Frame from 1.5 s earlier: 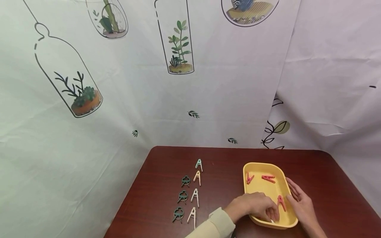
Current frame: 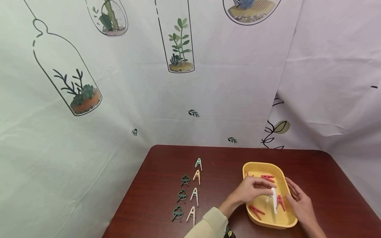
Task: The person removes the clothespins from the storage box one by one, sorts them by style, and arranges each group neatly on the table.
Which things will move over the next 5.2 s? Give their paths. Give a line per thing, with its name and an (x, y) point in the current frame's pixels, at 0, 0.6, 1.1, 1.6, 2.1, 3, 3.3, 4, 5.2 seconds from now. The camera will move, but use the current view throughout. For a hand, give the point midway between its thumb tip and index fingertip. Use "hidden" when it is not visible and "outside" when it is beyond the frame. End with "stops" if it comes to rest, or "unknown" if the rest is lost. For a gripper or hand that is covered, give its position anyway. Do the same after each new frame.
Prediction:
white clothespin: (273, 198) (246, 176) (216, 187) (200, 215) (188, 228) (188, 233) stops
left hand: (274, 192) (241, 171) (211, 181) (198, 207) (188, 223) (187, 228) (186, 231) (182, 223) (224, 163)

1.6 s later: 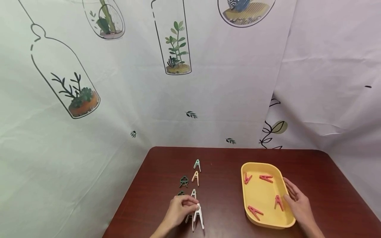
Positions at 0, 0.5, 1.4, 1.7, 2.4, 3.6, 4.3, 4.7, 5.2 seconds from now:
white clothespin: (198, 216) (187, 229) (187, 233) stops
left hand: (196, 208) (186, 224) (186, 229) (185, 231) (180, 224) (222, 164) (250, 162) (259, 169) (263, 176)

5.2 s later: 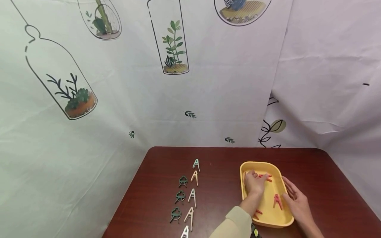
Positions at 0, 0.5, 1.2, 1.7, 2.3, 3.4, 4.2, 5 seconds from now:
red clothespin: (266, 177) (269, 179) (272, 182) (275, 184) (277, 183) (275, 177) (244, 152) (210, 157)
left hand: (261, 175) (268, 178) (277, 187) (278, 186) (280, 184) (275, 171) (243, 147) (208, 154)

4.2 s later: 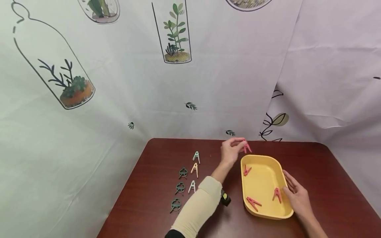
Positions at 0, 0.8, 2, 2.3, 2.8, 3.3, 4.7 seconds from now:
red clothespin: (246, 147) (211, 151) (208, 160) stops
left hand: (245, 142) (208, 147) (207, 156) (206, 156) (205, 152) (212, 138) (268, 168)

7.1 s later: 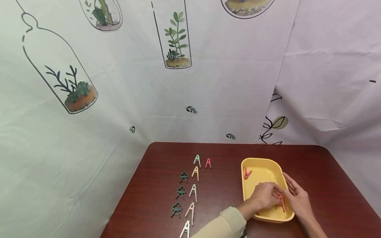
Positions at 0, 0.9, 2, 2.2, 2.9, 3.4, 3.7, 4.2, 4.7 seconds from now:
red clothespin: (282, 202) (280, 191) (275, 180) (275, 178) (255, 163) (229, 161) (220, 165) (211, 174) (209, 179)
left hand: (284, 201) (282, 193) (278, 179) (277, 177) (255, 160) (229, 158) (218, 161) (209, 169) (207, 174)

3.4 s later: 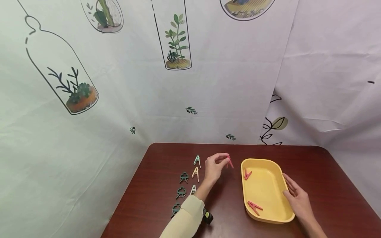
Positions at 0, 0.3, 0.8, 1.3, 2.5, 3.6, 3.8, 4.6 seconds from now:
red clothespin: (229, 161) (220, 165) (211, 174) (209, 179) stops
left hand: (229, 159) (218, 162) (209, 170) (208, 174) (212, 161) (249, 159) (252, 161) (255, 171)

